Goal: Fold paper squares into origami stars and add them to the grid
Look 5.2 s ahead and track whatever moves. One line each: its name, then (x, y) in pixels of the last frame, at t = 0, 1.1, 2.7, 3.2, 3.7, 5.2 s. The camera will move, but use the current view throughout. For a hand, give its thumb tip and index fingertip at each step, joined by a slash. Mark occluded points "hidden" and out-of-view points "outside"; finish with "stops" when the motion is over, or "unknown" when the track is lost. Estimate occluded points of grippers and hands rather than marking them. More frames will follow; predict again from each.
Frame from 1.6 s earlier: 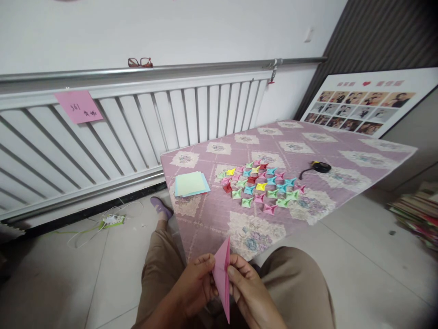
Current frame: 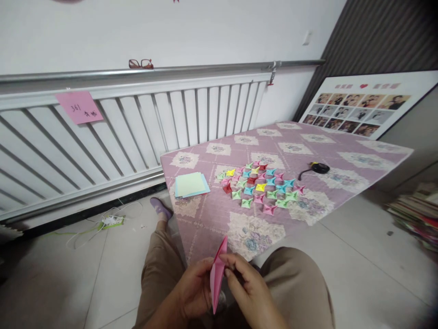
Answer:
pink origami paper: (218, 274) (223, 282) (231, 294) (228, 290) (237, 271) (232, 268)
left hand: (219, 259)/(228, 267) (220, 264)/(221, 266) (219, 283)/(228, 290) (217, 277)/(228, 282) (218, 274)/(218, 244) (224, 278)/(221, 287)
right hand: (226, 270)/(217, 259) (229, 290)/(218, 284) (230, 318)/(233, 312) (225, 313)/(216, 294) (229, 282)/(224, 266) (227, 278)/(220, 276)

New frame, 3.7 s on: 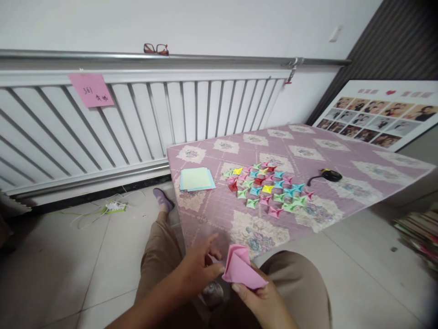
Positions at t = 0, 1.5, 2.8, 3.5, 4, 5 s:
pink origami paper: (241, 270) (237, 265) (236, 282) (234, 283) (233, 284) (233, 273)
left hand: (222, 270)/(223, 241) (228, 274)/(223, 282) (229, 274)/(220, 280) (222, 271)/(215, 274) (220, 272)/(216, 272) (232, 280)/(231, 268)
right hand: (233, 279)/(228, 262) (232, 275)/(225, 272) (232, 284)/(230, 291) (237, 274)/(239, 291) (237, 273)/(245, 289) (241, 263)/(237, 272)

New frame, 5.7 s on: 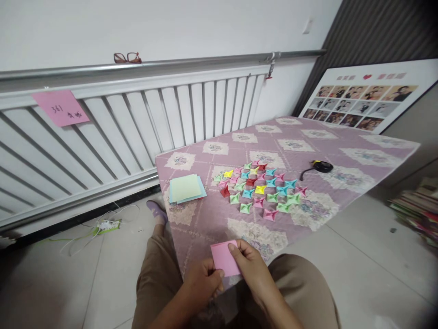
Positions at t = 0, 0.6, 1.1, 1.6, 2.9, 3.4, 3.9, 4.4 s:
pink origami paper: (226, 259) (221, 245) stops
left hand: (224, 272)/(223, 277) (207, 265)/(209, 273) (224, 297)/(223, 259) (226, 297)/(224, 258) (216, 287)/(224, 257) stops
right hand: (229, 243)/(229, 254) (223, 233)/(226, 242) (222, 232)/(223, 240) (221, 231)/(222, 239) (232, 246)/(232, 238) (242, 251)/(239, 254) (237, 246)/(240, 258) (237, 246)/(238, 255)

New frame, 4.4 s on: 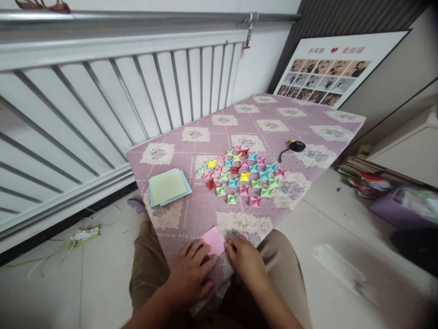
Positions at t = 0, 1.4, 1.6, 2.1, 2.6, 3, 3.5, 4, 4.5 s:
left hand: (213, 285)/(217, 257) (211, 279)/(218, 257) (212, 283)/(218, 257) (215, 286)/(217, 257) (208, 281)/(210, 248) (206, 283)/(214, 255) (208, 282)/(214, 255) (208, 282)/(212, 251) (206, 270)/(201, 237)
right hand: (228, 242)/(230, 251) (209, 275)/(207, 241) (211, 269)/(209, 234) (208, 283)/(208, 244) (213, 282)/(208, 247) (229, 271)/(224, 243) (207, 268)/(203, 237) (210, 284)/(206, 247) (226, 264)/(221, 245)

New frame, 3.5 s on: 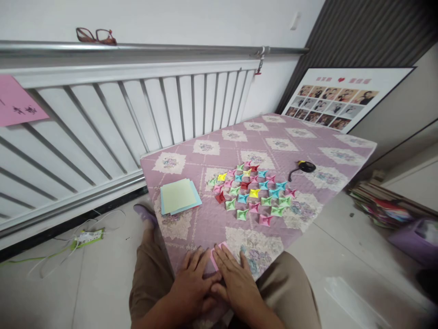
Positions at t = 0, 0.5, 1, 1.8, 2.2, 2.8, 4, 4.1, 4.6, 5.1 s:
pink origami paper: (219, 256) (222, 257) (222, 260) (223, 260) (224, 260) (212, 261) (206, 262) stops
left hand: (215, 302)/(223, 274) (215, 303)/(221, 269) (213, 289)/(210, 252) (214, 261)/(211, 248) (214, 261)/(212, 251) (201, 258)/(202, 246) (200, 261)/(202, 249) stops
right hand: (214, 286)/(212, 252) (216, 305)/(214, 263) (234, 285)/(229, 263) (230, 263)/(231, 251) (230, 263)/(231, 250) (222, 263)/(222, 250) (211, 261)/(208, 245) stops

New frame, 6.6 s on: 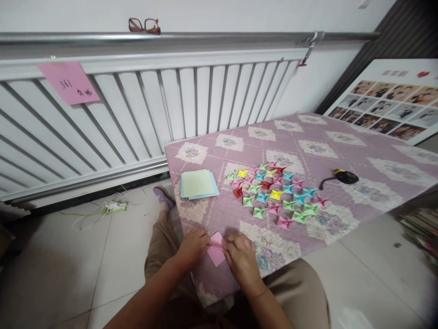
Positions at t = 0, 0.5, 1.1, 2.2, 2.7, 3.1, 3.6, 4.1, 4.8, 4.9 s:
left hand: (209, 244)/(210, 245) (207, 248)/(207, 250) (206, 250)/(206, 251) (208, 258)/(213, 248) (199, 254)/(205, 244) (217, 273)/(220, 255) (215, 276)/(221, 257) (215, 277)/(220, 257) (214, 275)/(218, 255) (213, 273)/(217, 253)
right hand: (225, 247)/(225, 248) (226, 252)/(222, 253) (228, 254)/(221, 250) (214, 271)/(212, 252) (228, 272)/(223, 253) (229, 269)/(223, 254) (224, 242)/(222, 238) (224, 240)/(223, 245) (224, 247)/(223, 251) (224, 249)/(223, 253)

